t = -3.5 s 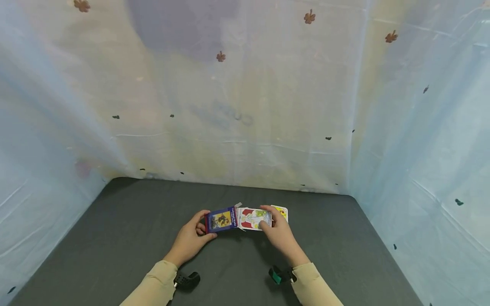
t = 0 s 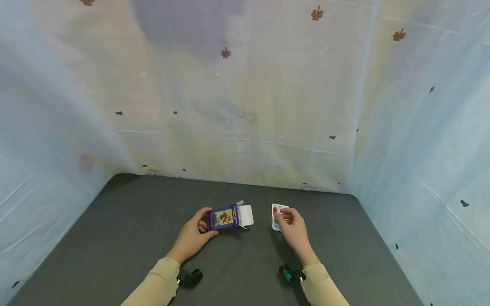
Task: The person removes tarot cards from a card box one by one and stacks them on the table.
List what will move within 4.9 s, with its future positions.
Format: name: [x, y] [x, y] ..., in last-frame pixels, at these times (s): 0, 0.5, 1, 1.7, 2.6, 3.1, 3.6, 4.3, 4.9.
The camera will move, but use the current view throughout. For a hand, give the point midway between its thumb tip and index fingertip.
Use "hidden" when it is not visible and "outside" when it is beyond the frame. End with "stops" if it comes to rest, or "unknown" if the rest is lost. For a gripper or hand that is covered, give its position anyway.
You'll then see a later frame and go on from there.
wheel of fortune tarot card: hidden hidden hidden hidden [243, 219] [245, 219] [249, 219] [254, 221] [254, 223]
right hand: [275, 214] [258, 213] [249, 216] [241, 219] [239, 224] [244, 222] [252, 217] [259, 219] [258, 219]

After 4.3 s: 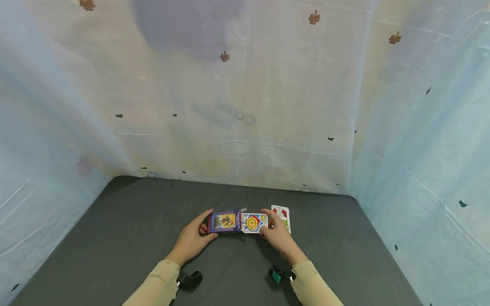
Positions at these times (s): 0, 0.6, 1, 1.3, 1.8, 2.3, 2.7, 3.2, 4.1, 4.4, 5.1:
wheel of fortune tarot card: [253, 223] [254, 225] [256, 228] [255, 230] [270, 222] [282, 216] [285, 213] [287, 216] [283, 218] stops
right hand: [259, 220] [257, 221] [259, 226] [257, 228] [274, 224] [285, 222] [287, 219] [289, 221] [286, 220] stops

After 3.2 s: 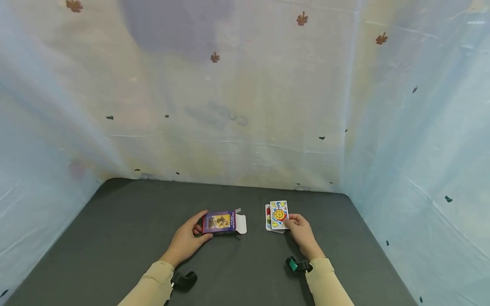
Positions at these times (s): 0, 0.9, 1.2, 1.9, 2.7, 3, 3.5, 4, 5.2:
right hand: [282, 220] [280, 219] [279, 220] [279, 221] [283, 216] [266, 216] [239, 222] [234, 225] [234, 229]

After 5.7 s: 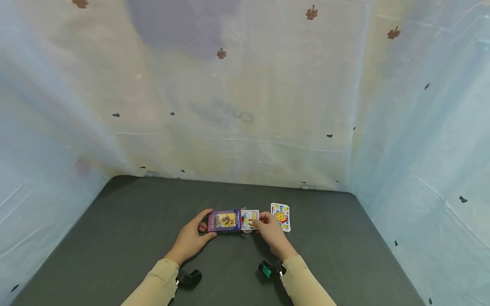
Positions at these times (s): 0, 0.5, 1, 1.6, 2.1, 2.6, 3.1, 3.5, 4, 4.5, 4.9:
blue fool tarot card: [250, 220] [260, 223] [261, 229] [268, 232] [278, 223] [285, 218] [290, 214] [286, 212] stops
right hand: [251, 221] [266, 221] [263, 224] [271, 228] [282, 222] [288, 219] [292, 216] [288, 215] [288, 215] [287, 221] [286, 221]

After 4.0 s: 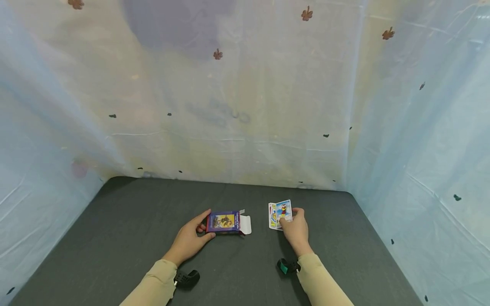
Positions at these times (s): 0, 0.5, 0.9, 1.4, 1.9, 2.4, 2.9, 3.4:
right hand: [286, 215] [284, 220] [283, 220] [280, 221] [276, 222] [276, 218] [277, 216] [276, 211]

